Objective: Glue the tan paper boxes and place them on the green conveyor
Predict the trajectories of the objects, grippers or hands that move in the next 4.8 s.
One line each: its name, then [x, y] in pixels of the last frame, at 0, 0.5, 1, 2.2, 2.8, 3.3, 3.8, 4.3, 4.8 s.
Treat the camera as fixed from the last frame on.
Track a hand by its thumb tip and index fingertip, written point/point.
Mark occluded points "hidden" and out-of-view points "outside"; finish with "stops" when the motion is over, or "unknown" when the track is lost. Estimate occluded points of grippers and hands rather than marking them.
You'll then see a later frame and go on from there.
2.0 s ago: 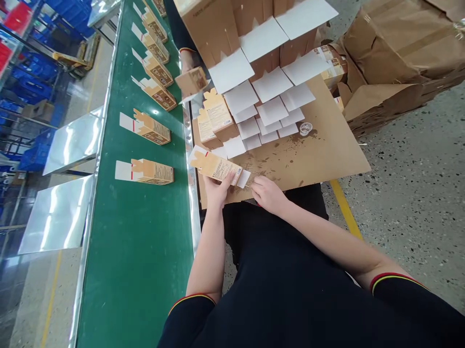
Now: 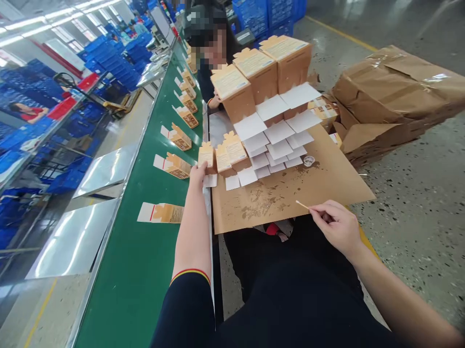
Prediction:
thin glue stick: [303, 205] [314, 159] [275, 204] [288, 217] [303, 205] [301, 204] [263, 209] [262, 220] [278, 223]
tan paper box: [206, 157] [216, 199] [240, 200] [217, 215] [164, 224] stops
tan paper box: hidden [214, 155] [214, 155] [214, 155] [214, 155] [212, 158] [232, 195] [240, 203] [242, 205]
left hand: [210, 160]/[205, 163] [229, 205]/[219, 193] [255, 207]/[236, 196] [232, 211]/[215, 209] [168, 233]/[150, 237] [210, 162]/[209, 164] [244, 203]/[233, 194] [251, 211]/[237, 200] [255, 216]/[241, 205]
right hand: [312, 208]/[309, 212] [299, 160]/[320, 167] [283, 204]/[280, 209] [296, 220]/[293, 225] [310, 208]/[308, 213] [310, 208]/[307, 213] [269, 210]/[268, 218] [268, 222]/[267, 232] [286, 225]/[285, 234]

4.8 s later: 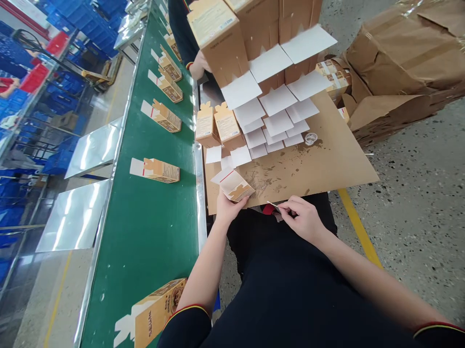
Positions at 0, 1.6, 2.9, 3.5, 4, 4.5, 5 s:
thin glue stick: [273, 204] [319, 143] [255, 205] [281, 210] [281, 200] [287, 197] [287, 197]
tan paper box: [236, 187] [157, 99] stops
tan paper box: [207, 126] [189, 152] [232, 189] [200, 210] [141, 233] stops
tan paper box: hidden hidden [207, 124] [207, 124] [207, 124] [212, 148] [217, 172]
left hand: [250, 197]/[236, 186] [195, 160]/[197, 156] [247, 201]/[228, 184] [225, 205]/[207, 202] [174, 241]/[143, 258] unknown
right hand: [281, 206]/[279, 214] [321, 145]/[324, 153] [264, 207]/[262, 215] [289, 211]/[286, 217] [288, 201]/[287, 207] [294, 199]/[292, 203] [295, 199]/[292, 205]

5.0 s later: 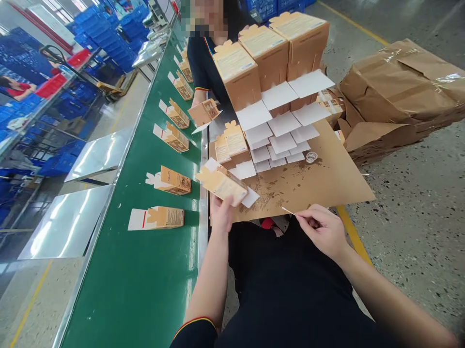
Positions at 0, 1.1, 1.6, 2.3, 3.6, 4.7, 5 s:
thin glue stick: [288, 211] [284, 222] [286, 216] [286, 207] [251, 207] [277, 214] [285, 206]
tan paper box: [222, 184] [247, 196] [157, 236] [173, 153] stops
tan paper box: [204, 113] [204, 113] [204, 113] hidden [223, 193] [213, 208] [161, 229]
left hand: [228, 192]/[221, 182] [255, 210]/[240, 197] [176, 230]/[145, 238] unknown
right hand: [296, 214]/[293, 219] [293, 225]/[289, 232] [295, 218]/[292, 225] [296, 210]/[292, 215] [256, 209]/[255, 216] [285, 217]/[282, 223] [293, 209]/[291, 214]

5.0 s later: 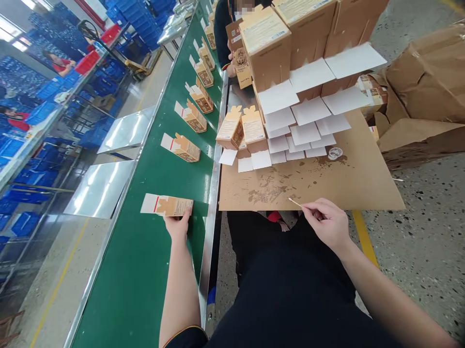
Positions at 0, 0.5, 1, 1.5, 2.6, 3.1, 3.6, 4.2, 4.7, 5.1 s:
thin glue stick: [296, 202] [304, 204] [315, 213] [264, 193] [281, 218] [300, 211] [303, 212] [295, 204] [286, 205] [259, 198]
tan paper box: [173, 206] [194, 110] stops
tan paper box: [230, 129] [230, 129] [232, 150] [234, 180] [176, 195] [184, 141] stops
tan paper box: hidden hidden hidden hidden [225, 79] [225, 79] [222, 150] [226, 183] [227, 188] [228, 184]
left hand: [191, 206]/[170, 206] [201, 139]/[197, 141] unknown
right hand: [304, 207]/[301, 211] [313, 209]/[309, 213] [323, 218]/[317, 221] [265, 196]/[263, 204] [288, 220]/[285, 226] [307, 215]/[304, 219] [311, 216]/[308, 220] [303, 207]/[299, 212] [294, 209]/[290, 214] [263, 200]/[262, 208]

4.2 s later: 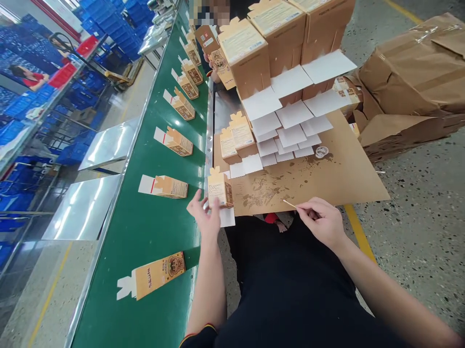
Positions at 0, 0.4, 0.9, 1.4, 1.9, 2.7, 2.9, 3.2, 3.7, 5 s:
thin glue stick: [290, 204] [281, 206] [254, 201] [265, 218] [274, 222] [284, 211] [299, 211] [295, 211] [321, 192] [264, 203]
tan paper box: [219, 189] [221, 195] [222, 190] [235, 197] [231, 201] [163, 231] stops
tan paper box: hidden hidden hidden [219, 137] [219, 137] [219, 137] [219, 137] [219, 137] [197, 147] [240, 183]
left hand: [218, 197]/[203, 188] [218, 196]/[214, 190] [235, 193]/[219, 188] [249, 204]/[226, 193] [240, 202]/[223, 194] [174, 246]/[158, 255] [201, 241]/[190, 243] [200, 161]/[193, 160] [208, 158]/[208, 157] [251, 191]/[235, 180]
right hand: [298, 206]/[295, 212] [289, 209]/[286, 215] [259, 203]/[258, 211] [272, 221]/[269, 228] [281, 226]/[280, 233] [290, 213]/[291, 219] [303, 213]/[304, 218] [302, 214]/[301, 219] [328, 195]/[325, 199] [267, 203]/[266, 212]

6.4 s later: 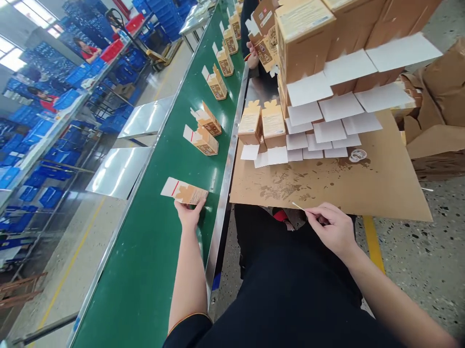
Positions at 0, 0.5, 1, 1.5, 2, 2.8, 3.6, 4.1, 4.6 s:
thin glue stick: [299, 207] [313, 204] [334, 211] [283, 194] [289, 206] [304, 210] [328, 203] [358, 170] [357, 155]
tan paper box: [189, 193] [192, 176] stops
tan paper box: [250, 124] [250, 124] [253, 147] [256, 173] [267, 180] [189, 193] [194, 175] stops
left hand: [202, 198]/[179, 195] [227, 131]/[226, 134] unknown
right hand: [308, 211]/[305, 216] [321, 209]/[317, 213] [341, 216]/[337, 220] [289, 197]/[284, 204] [295, 211]/[291, 217] [312, 215]/[308, 220] [335, 208]/[333, 214] [364, 177]/[359, 180] [361, 157]/[358, 165]

